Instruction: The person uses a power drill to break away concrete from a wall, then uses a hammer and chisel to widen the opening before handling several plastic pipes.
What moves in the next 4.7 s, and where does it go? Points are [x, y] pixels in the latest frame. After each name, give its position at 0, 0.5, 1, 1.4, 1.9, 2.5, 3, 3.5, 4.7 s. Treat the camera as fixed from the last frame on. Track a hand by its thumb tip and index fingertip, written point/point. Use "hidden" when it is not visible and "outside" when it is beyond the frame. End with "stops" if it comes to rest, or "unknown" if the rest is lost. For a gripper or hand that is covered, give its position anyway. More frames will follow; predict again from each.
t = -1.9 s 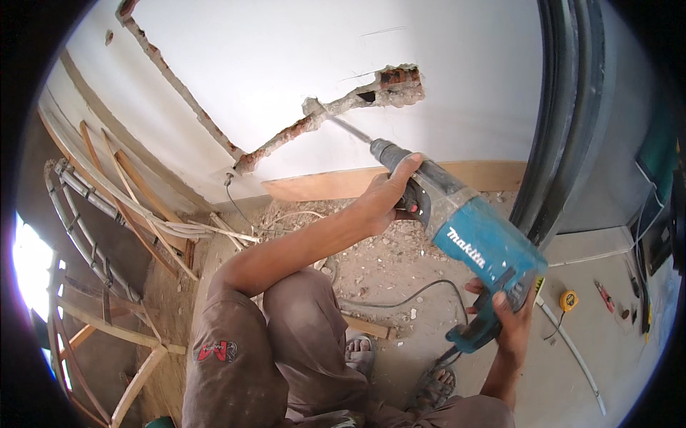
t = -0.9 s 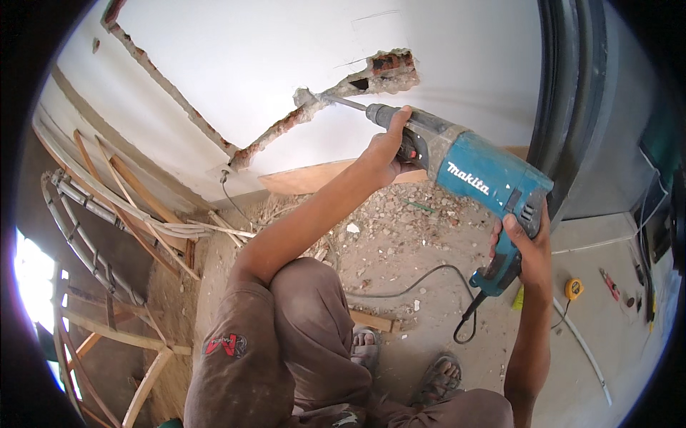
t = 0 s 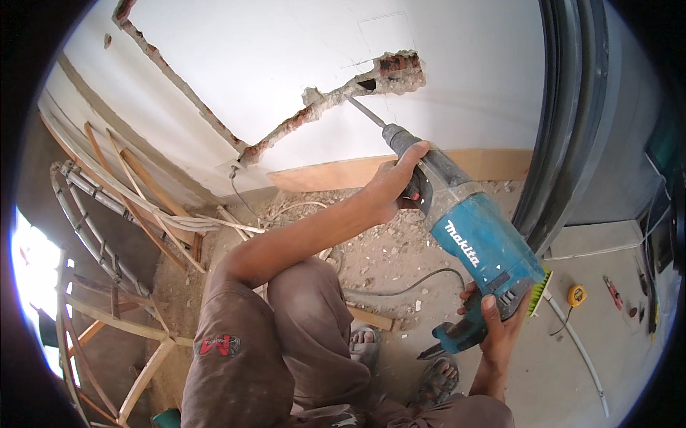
teal Makita power drill: [463, 219] [432, 224] [403, 245] [415, 247] [414, 241] [412, 240] [425, 239] [440, 282] [514, 305]
left hand: [423, 144]/[427, 168] [394, 143]/[412, 165] [385, 175]/[393, 188] [402, 174]/[409, 186] [380, 174]/[385, 190] [395, 166]/[397, 181] [407, 166]/[406, 182] [418, 234]/[410, 251] [302, 205]/[297, 208]
right hand: [488, 294]/[510, 265] [430, 316]/[475, 291] [386, 333]/[413, 306] [377, 342]/[397, 312] [423, 315]/[450, 284] [392, 326]/[412, 301] [408, 329]/[425, 299] [481, 317]/[483, 302] [544, 311]/[546, 314]

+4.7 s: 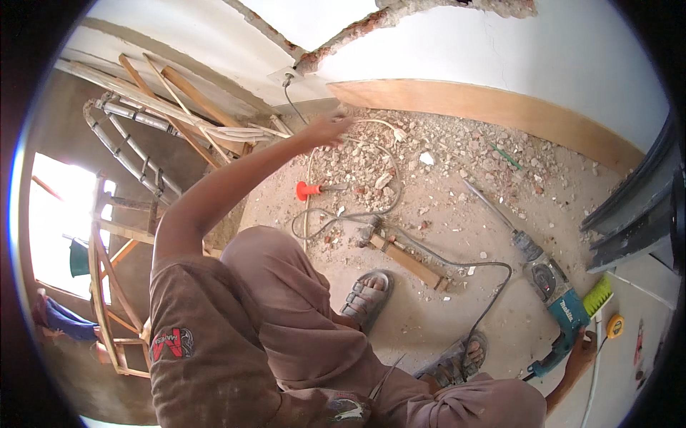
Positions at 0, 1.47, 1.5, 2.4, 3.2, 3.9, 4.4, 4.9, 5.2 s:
wooden-handled hammer: [399, 255] [418, 147] [421, 137] [473, 134] [569, 198] [573, 209] [561, 192] [605, 209] [610, 162]
chisel with orange hand guard: [313, 189] [315, 195] [313, 196] [351, 206] [489, 11] [484, 9] [491, 2] outside outside
left hand: [357, 123]/[352, 126] [320, 203]/[316, 203] [319, 205]/[316, 207] [358, 203]/[362, 213] [479, 7]/[488, 16] [474, 6]/[484, 17] [486, 5]/[496, 15] outside outside
right hand: [585, 325]/[585, 328] [404, 193]/[427, 182] [411, 179]/[435, 168] [460, 157]/[460, 156] [561, 205]/[561, 183] [569, 217]/[560, 199] [561, 203]/[549, 181] [576, 162]/[575, 122] [578, 135]/[570, 119]

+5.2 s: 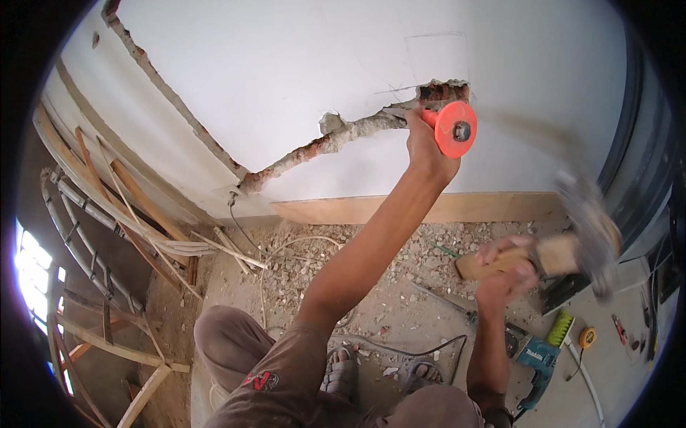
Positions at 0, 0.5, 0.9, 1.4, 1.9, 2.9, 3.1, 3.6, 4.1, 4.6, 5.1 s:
wooden-handled hammer: [547, 257] [564, 259] [513, 276] [479, 284] [480, 288] [497, 267] [476, 264] [445, 231] [454, 215] [438, 190] [455, 265]
chisel with orange hand guard: [432, 119] [415, 149] [394, 175] [442, 204] [437, 196] [391, 152] [391, 153] [400, 143] [397, 137] [378, 126] [394, 171]
left hand: [418, 106]/[435, 110] [404, 131]/[420, 140] [387, 160]/[397, 167] [442, 186]/[452, 200] [431, 177]/[447, 183] [383, 135]/[400, 148] [387, 137]/[400, 149] [383, 124]/[395, 135] [385, 125]/[403, 123] [382, 113]/[391, 118] [394, 155]/[402, 164]
right hand: [519, 257]/[512, 239] [554, 269]/[525, 242] [504, 291]/[487, 278] [472, 299]/[459, 290] [477, 304]/[465, 292] [488, 283]/[486, 262] [469, 278]/[462, 268] [427, 235]/[428, 230] [442, 220]/[435, 218] [437, 197]/[428, 206] [450, 272]/[440, 273]

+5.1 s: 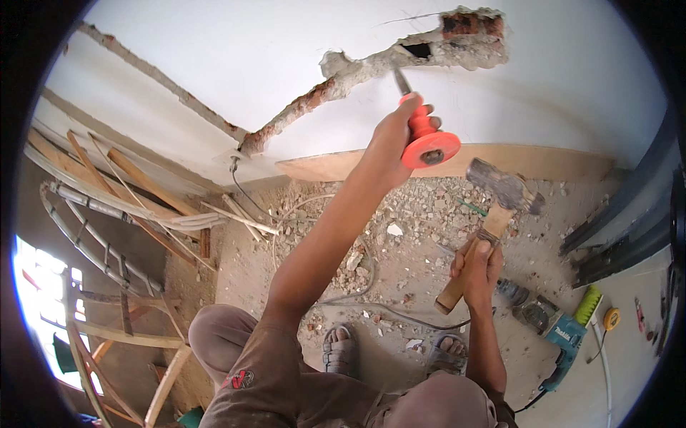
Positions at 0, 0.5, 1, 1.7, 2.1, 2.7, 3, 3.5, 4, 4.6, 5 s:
wooden-handled hammer: [490, 230] [494, 308] [455, 326] [464, 313] [515, 288] [544, 234] [525, 151] [554, 165] [514, 212] [478, 251] [463, 290]
chisel with orange hand guard: [416, 116] [380, 103] [429, 105] [430, 147] [443, 98] [453, 77] [456, 68] [455, 64] [448, 113] [433, 147] [420, 167]
left hand: [416, 95]/[425, 107] [362, 93]/[376, 94] [399, 86]/[432, 88] [415, 119]/[438, 131] [429, 76]/[449, 85] [430, 58]/[450, 65] [439, 53]/[460, 57] [431, 50]/[454, 49] [437, 98]/[449, 105] [418, 123]/[444, 136] [408, 160]/[434, 159]
right hand: [486, 240]/[472, 239] [485, 320]/[477, 317] [450, 338]/[449, 341] [462, 326]/[458, 329] [508, 305]/[505, 289] [539, 246]/[525, 226] [529, 170]/[514, 169] [535, 156]/[518, 156] [509, 221]/[496, 220] [476, 263]/[462, 262] [453, 304]/[457, 303]

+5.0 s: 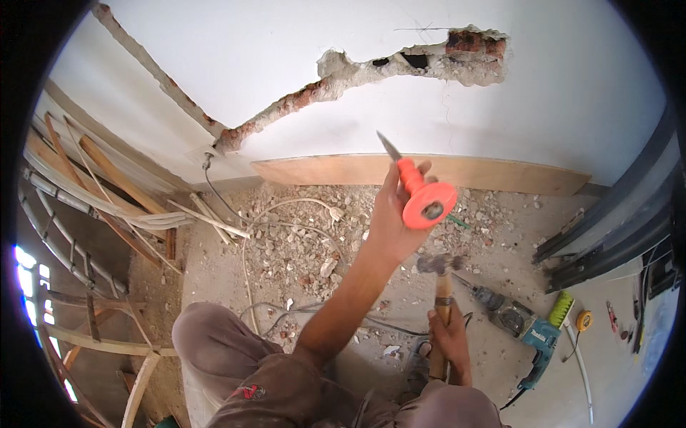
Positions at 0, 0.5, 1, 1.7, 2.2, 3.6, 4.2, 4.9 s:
wooden-handled hammer: [443, 297] [407, 326] [392, 333] [380, 310] [377, 316] [532, 289] [481, 197] [451, 196]
chisel with orange hand guard: [411, 178] [388, 250] [399, 260] [434, 293] [397, 249] [423, 101] [415, 103] [389, 105]
left hand: [400, 170]/[424, 171] [394, 247]/[391, 239] [392, 255]/[401, 249] [443, 310]/[442, 285] [402, 234]/[404, 245] [415, 84]/[425, 94] [408, 89]/[416, 97] [384, 90]/[390, 95]
right hand: [434, 311]/[436, 311] [396, 329]/[400, 330] [389, 325]/[388, 326] [376, 321]/[367, 322] [368, 322]/[362, 326] [511, 314]/[496, 258] [474, 216]/[467, 205] [436, 234]/[440, 225]

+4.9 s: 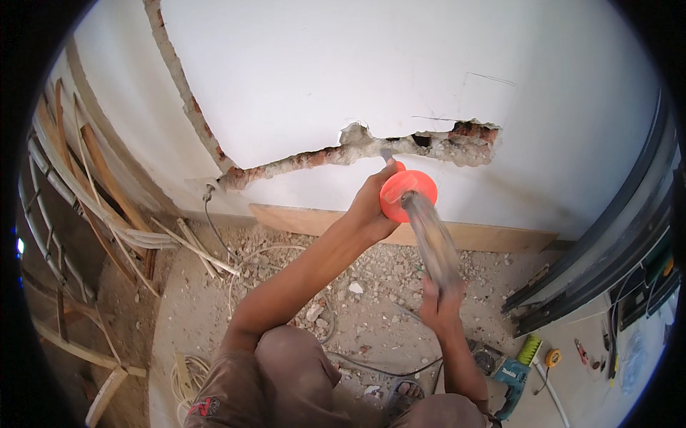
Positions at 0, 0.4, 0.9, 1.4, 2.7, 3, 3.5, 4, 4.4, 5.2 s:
wooden-handled hammer: [439, 257] [444, 265] [438, 280] [437, 279] [450, 272] [446, 285] [455, 291] [503, 292] [451, 223] [476, 254]
chisel with orange hand guard: [400, 180] [402, 178] [399, 184] [396, 174] [396, 173] [371, 180] [392, 182] [403, 166] [405, 155] [400, 165]
left hand: [397, 166]/[402, 171] [394, 162]/[404, 169] [395, 167]/[407, 176] [390, 161]/[401, 167] [386, 161]/[397, 164] [361, 174]/[373, 176] [389, 162]/[398, 176] [394, 149]/[407, 160] [400, 136]/[416, 144] [393, 149]/[406, 160]
right hand: [426, 287]/[428, 280] [433, 281]/[429, 279] [421, 304]/[425, 284] [417, 295]/[420, 283] [428, 272]/[422, 269] [446, 301]/[428, 290] [461, 302]/[451, 277] [508, 307]/[500, 281] [447, 231]/[445, 227] [473, 259]/[467, 247]

